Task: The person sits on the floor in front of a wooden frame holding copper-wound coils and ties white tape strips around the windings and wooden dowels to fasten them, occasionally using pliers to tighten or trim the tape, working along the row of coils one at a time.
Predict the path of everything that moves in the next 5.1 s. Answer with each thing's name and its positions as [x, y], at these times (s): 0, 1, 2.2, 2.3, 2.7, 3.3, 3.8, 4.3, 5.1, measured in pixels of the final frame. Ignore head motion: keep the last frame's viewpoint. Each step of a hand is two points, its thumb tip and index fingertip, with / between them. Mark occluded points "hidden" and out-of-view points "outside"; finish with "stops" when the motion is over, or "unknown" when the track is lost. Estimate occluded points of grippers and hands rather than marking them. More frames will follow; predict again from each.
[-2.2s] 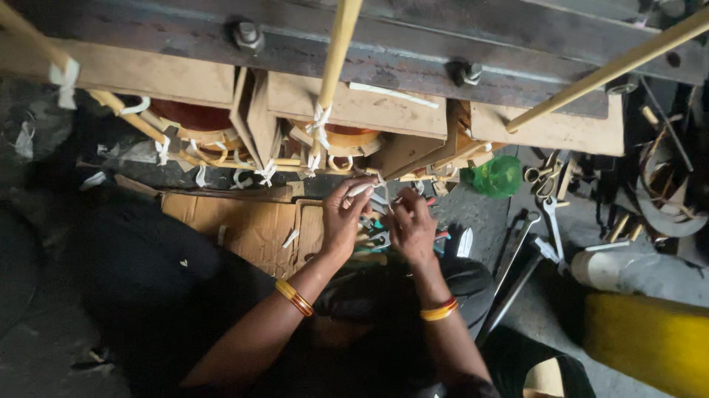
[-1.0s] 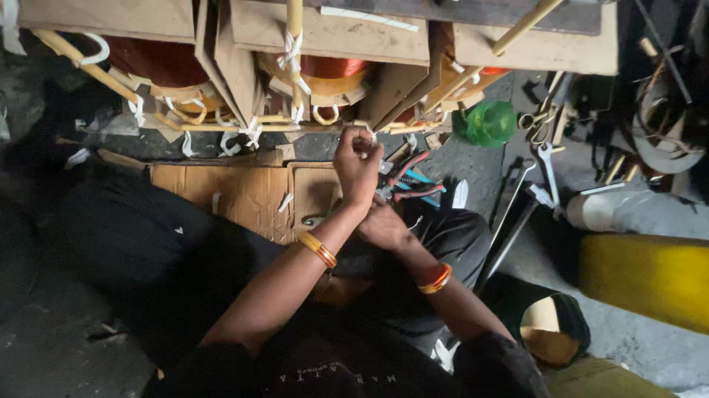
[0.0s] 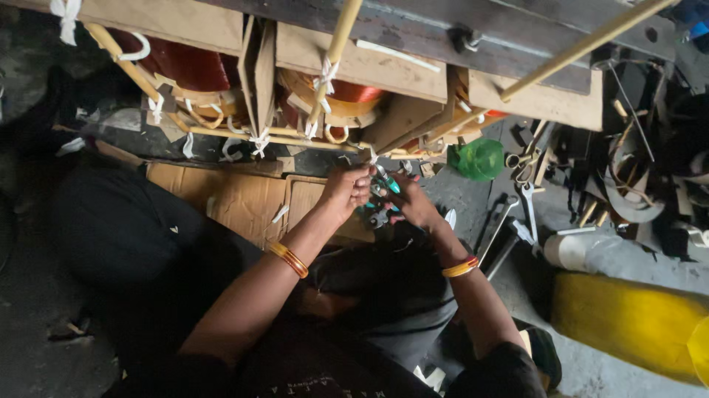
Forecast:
teal-handled cutting pliers: [384, 184] [384, 176] [354, 222] stops
white tape roll with loose tail: hidden hidden [446, 390] [446, 390] [446, 390] [444, 393] [451, 362] [388, 336] [279, 291]
dark green tub holding brown paper: [534, 354] [534, 354] [517, 365] [514, 360] [523, 365] stops
left hand: [368, 169]/[372, 176] [367, 168]/[367, 172] [369, 334]/[365, 321] [372, 338]/[370, 325] [385, 348]/[387, 331] [385, 342]/[398, 321] [426, 362]/[435, 347] [368, 304]/[375, 296] [274, 311]/[283, 260]
right hand: [383, 195]/[381, 180] [380, 183]/[378, 165] [518, 361]/[539, 377] [509, 356]/[540, 373] outside/[470, 393] [433, 384]/[448, 376] [425, 366]/[474, 354] [470, 381]/[466, 378] [407, 274]/[406, 259]

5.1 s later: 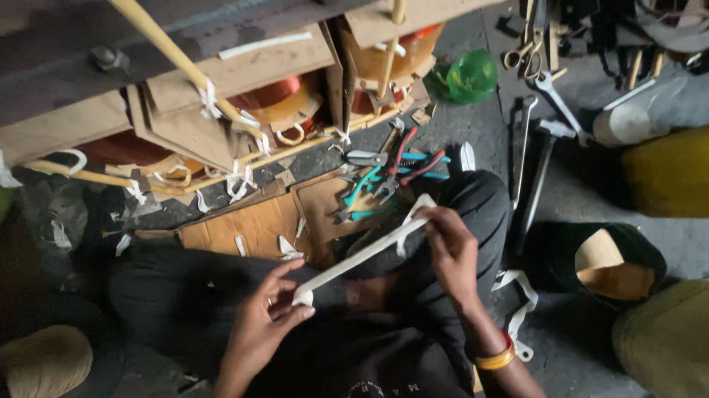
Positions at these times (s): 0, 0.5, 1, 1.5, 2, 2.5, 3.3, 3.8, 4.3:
white tape roll with loose tail: [304, 295] [271, 276] [312, 257] [333, 233] [344, 233] [338, 238] [350, 222] [331, 224] [336, 209]
left hand: [313, 313]/[302, 265] [269, 290]/[253, 242] [296, 249]/[311, 238] [360, 143]/[359, 145] [366, 126]/[361, 130] [359, 130]/[354, 124] [356, 137]/[359, 152] [330, 141]/[329, 142] [340, 139]/[335, 143]
right hand: [426, 227]/[419, 214] [558, 197]/[557, 198] [419, 164]/[418, 163] [356, 128]/[355, 120] [359, 122]/[356, 111] [362, 123]/[351, 106] [353, 131]/[348, 144] [317, 136]/[312, 128] [324, 125]/[327, 133]

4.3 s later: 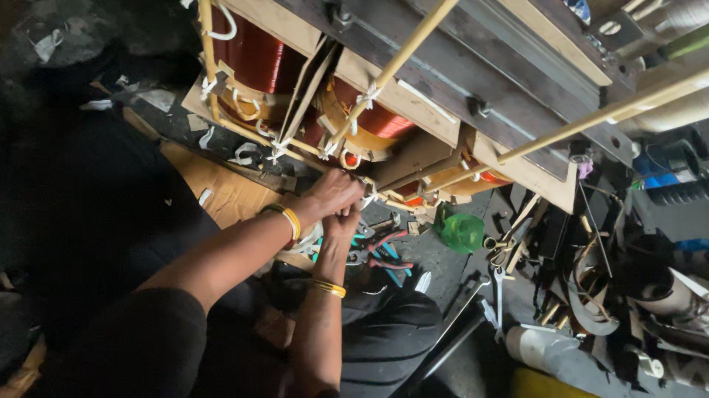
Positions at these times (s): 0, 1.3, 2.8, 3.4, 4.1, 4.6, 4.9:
white tape roll with loose tail: [308, 245] [266, 232] [267, 234] [266, 231] [267, 234] stops
left hand: [355, 200]/[350, 199] [362, 201]/[365, 196] [363, 203]/[353, 199] [361, 201]/[359, 197] [362, 208]/[374, 199] [360, 204]/[363, 207] [366, 203]/[368, 199]
right hand: [356, 181]/[351, 188] [357, 220]/[355, 212] [356, 212]/[348, 210] [361, 214]/[356, 222] [364, 224]/[361, 224] [367, 217]/[363, 209] [374, 221]/[369, 213]

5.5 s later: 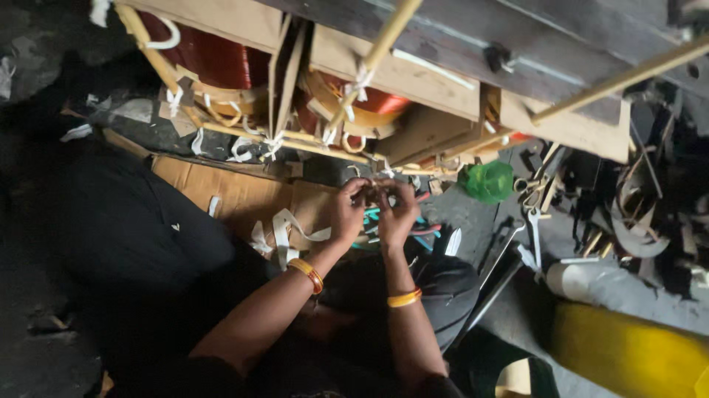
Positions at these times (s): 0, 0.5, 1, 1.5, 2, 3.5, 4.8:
teal-handled cutting pliers: [368, 224] [368, 224] [368, 224] [368, 224] [368, 224] [383, 230] [381, 202]
white tape roll with loose tail: [286, 230] [286, 227] [291, 229] [286, 230] [283, 229] hidden [343, 221]
left hand: [370, 187]/[372, 175] [370, 185]/[371, 180] [356, 165]/[340, 178] [361, 187]/[363, 188] [369, 183]/[366, 181] [353, 180]/[363, 171] [355, 192]/[360, 195]
right hand: [381, 191]/[385, 187] [380, 197]/[385, 188] [390, 192]/[391, 192] [358, 211]/[357, 195] [337, 253]/[339, 230] [345, 247]/[349, 240] [388, 211]/[384, 184]

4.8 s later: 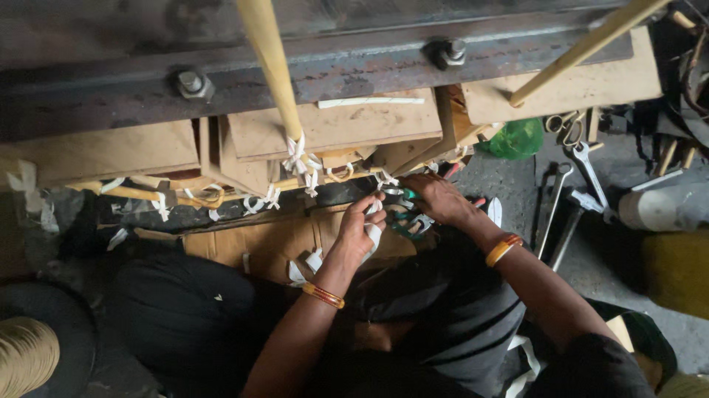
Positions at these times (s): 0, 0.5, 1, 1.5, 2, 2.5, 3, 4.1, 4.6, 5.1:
teal-handled cutting pliers: [403, 198] [399, 195] [408, 231] [408, 231] [408, 231] [408, 231] [408, 231] [408, 231] hidden hidden
white tape roll with loose tail: [372, 229] [373, 230] [369, 226] [416, 259] [412, 235] [407, 257] [400, 252] [408, 260] [332, 293] [330, 284]
left hand: [374, 196]/[380, 197] [374, 189]/[376, 193] [360, 211]/[369, 210] [373, 213]/[368, 185] [424, 137]/[426, 123] [434, 194]/[423, 190] [422, 168]/[414, 137] [434, 156]/[446, 161] [440, 162]/[454, 163] [437, 160]/[437, 171]
right hand: [414, 204]/[400, 178] [395, 202]/[398, 186] [396, 233]/[395, 201] [486, 173]/[480, 169] [443, 146]/[443, 130] [446, 170]/[449, 158] [433, 152]/[433, 146] [454, 192]/[444, 198] [450, 193]/[461, 177] [452, 159]/[452, 154]

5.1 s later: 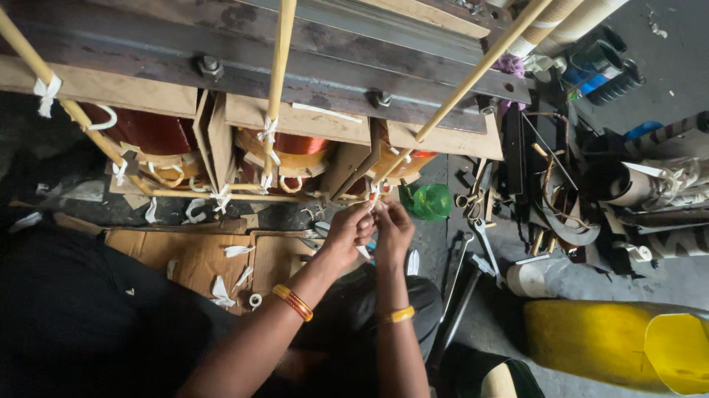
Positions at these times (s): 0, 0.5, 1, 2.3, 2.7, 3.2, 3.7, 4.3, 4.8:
white tape roll with loose tail: [256, 301] [254, 300] [253, 298] [256, 300] [264, 299] [260, 299] [356, 233] [373, 235] [375, 226]
left hand: [369, 202]/[368, 211] [373, 207]/[372, 213] [371, 211]/[376, 207] [371, 209]/[373, 198] [370, 215]/[377, 192] [358, 208]/[361, 200] [360, 208]/[365, 185] [365, 217]/[359, 207] [359, 229]/[349, 221]
right hand: [381, 205]/[381, 202] [379, 219]/[365, 205] [381, 205]/[380, 203] [379, 217]/[371, 201] [379, 219]/[373, 207] [379, 211]/[374, 203] [361, 223]/[368, 205] [389, 209]/[393, 209] [396, 189]/[401, 191]

